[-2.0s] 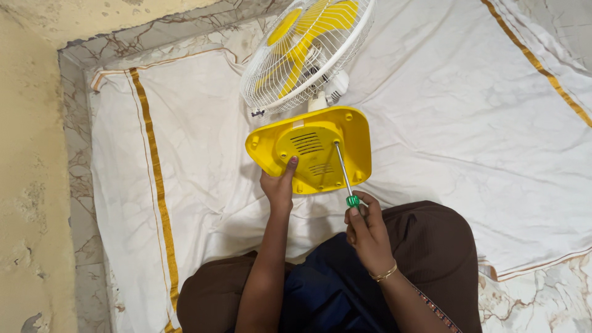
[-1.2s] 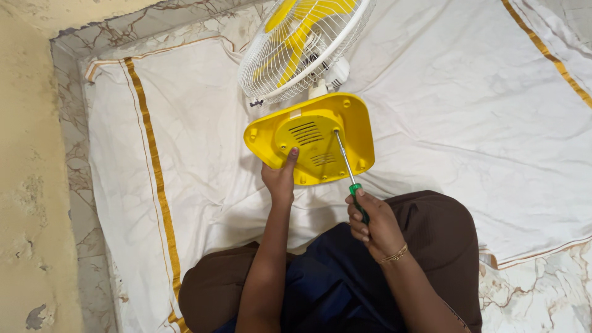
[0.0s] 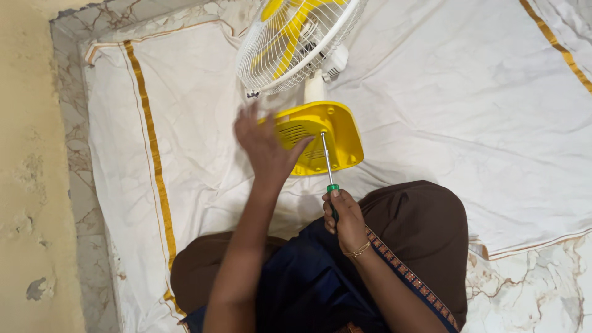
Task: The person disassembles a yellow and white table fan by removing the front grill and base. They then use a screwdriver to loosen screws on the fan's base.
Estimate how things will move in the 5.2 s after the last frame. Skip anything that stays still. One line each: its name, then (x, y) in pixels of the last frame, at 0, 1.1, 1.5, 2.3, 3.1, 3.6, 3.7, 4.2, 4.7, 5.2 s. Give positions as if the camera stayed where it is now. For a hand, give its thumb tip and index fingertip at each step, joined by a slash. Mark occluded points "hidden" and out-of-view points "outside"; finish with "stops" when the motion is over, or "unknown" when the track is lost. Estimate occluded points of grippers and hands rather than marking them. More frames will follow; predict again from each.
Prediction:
yellow and white table fan: (311, 68) (325, 64) (328, 63) (328, 63) (327, 67) (323, 64) stops
green-handled screwdriver: (331, 179) (356, 171) (355, 172) (357, 173) (350, 171) (345, 175) (343, 175) (345, 174) (342, 180) (342, 181)
left hand: (308, 137)/(268, 112) (338, 120)/(333, 82) (337, 121)/(333, 80) (338, 124)/(332, 88) (333, 129)/(328, 98) (333, 138)/(326, 116) (333, 137)/(327, 117) (334, 136)/(325, 120) stops
right hand: (336, 191)/(325, 200) (365, 179)/(350, 192) (363, 180)/(349, 193) (366, 180)/(353, 193) (356, 184)/(347, 186) (348, 185)/(344, 190) (347, 184)/(344, 189) (347, 182)/(345, 186) (350, 180)/(334, 188) (348, 180)/(337, 188)

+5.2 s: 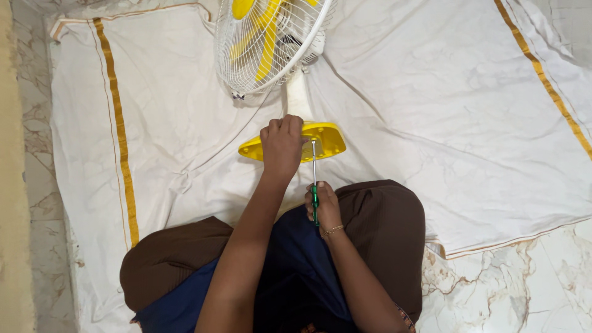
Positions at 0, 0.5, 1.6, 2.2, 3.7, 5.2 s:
yellow and white table fan: (293, 66) (288, 64) (287, 67) (283, 66) (275, 74) (276, 75)
green-handled screwdriver: (314, 183) (318, 183) (319, 180) (307, 188) (278, 194) (278, 195)
left hand: (308, 140)/(299, 125) (293, 140)/(300, 126) (297, 149)/(301, 130) (253, 166)/(246, 133) (248, 162)/(245, 149) (249, 162)/(246, 151)
right hand: (320, 182)/(309, 190) (321, 181)/(314, 187) (316, 184)/(321, 189) (303, 191)/(303, 193) (275, 204)/(277, 203) (277, 202)/(271, 205)

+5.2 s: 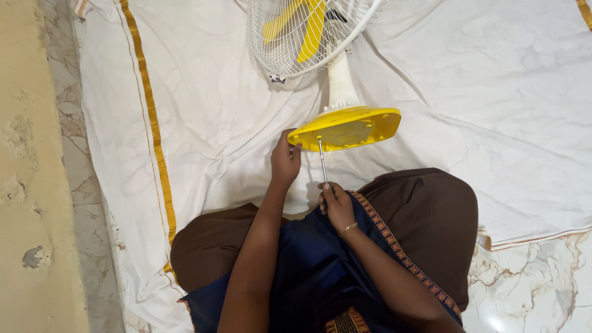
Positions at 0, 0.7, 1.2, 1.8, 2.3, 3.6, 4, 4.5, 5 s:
right hand: (326, 184)/(318, 188) (325, 185)/(319, 188) (331, 183)/(324, 186) (331, 183)/(323, 188) (331, 183)/(321, 189) (324, 183)/(330, 187) (329, 184)/(326, 188) (339, 181)/(331, 186) (337, 177)/(331, 181)

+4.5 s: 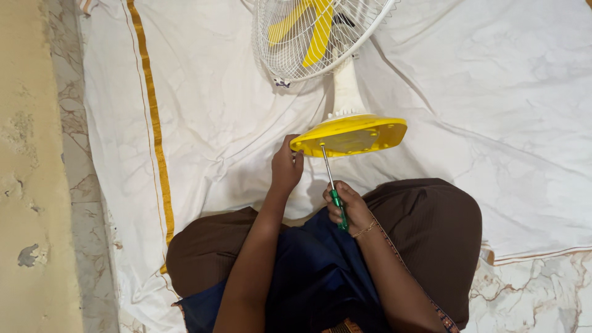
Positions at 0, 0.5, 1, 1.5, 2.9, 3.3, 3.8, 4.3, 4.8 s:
yellow and white table fan: (339, 55) (337, 51) (337, 52) (341, 50) (350, 44) stops
green-handled screwdriver: (333, 188) (333, 181) (338, 176) (337, 175) (377, 167) (381, 167) (380, 169) (379, 168) (374, 171)
left hand: (301, 150)/(299, 137) (303, 148)/(297, 131) (312, 149)/(307, 126) (297, 147)/(308, 126) (311, 154)/(301, 121) (345, 133)/(351, 92) (352, 128)/(355, 106) (353, 126)/(355, 108) (357, 126)/(357, 116)
right hand: (339, 185)/(330, 189) (337, 181)/(331, 184) (337, 180)/(337, 174) (338, 181)/(334, 182) (370, 185)/(379, 162) (379, 181)/(382, 163) (378, 181)/(381, 164) (379, 181)/(379, 165) (379, 176)/(374, 162)

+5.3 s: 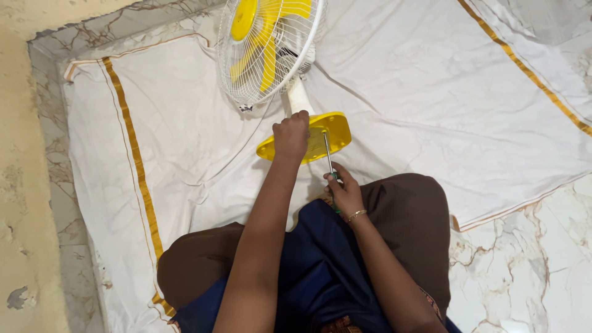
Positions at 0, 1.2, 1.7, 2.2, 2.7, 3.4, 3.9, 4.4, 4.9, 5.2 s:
green-handled screwdriver: (332, 172) (330, 163) stops

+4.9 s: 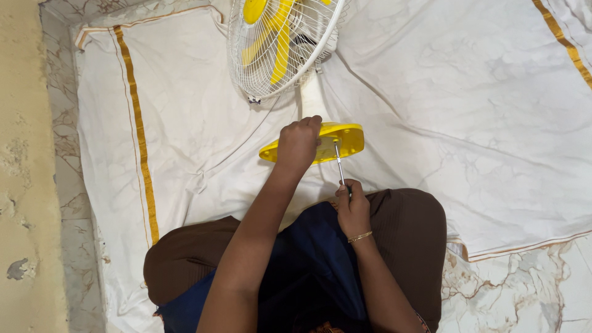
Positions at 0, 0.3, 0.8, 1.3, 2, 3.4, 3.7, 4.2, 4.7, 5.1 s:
yellow and white table fan: (306, 64) (306, 64) (305, 64) (306, 68) (307, 67) (300, 68) (304, 65) (310, 68) (310, 73) (314, 73)
green-handled screwdriver: (342, 178) (342, 178) (342, 178) (339, 189) (335, 195) (357, 156) (362, 151) (360, 150) (362, 178) (343, 195)
left hand: (319, 141)/(316, 128) (318, 141)/(315, 128) (318, 141)/(315, 128) (315, 142)/(315, 126) (300, 146)/(299, 123) (268, 152)/(259, 132) (266, 150)/(256, 133) (269, 152)/(255, 137) (296, 158)/(271, 127) (303, 144)/(309, 134)
right hand: (342, 186)/(342, 184) (343, 186)/(343, 184) (342, 186)/(343, 185) (343, 187)/(334, 188) (335, 193)/(329, 200) (346, 157)/(348, 159) (349, 150)/(352, 151) (349, 154)/(353, 153) (351, 186)/(356, 176) (339, 198)/(335, 198)

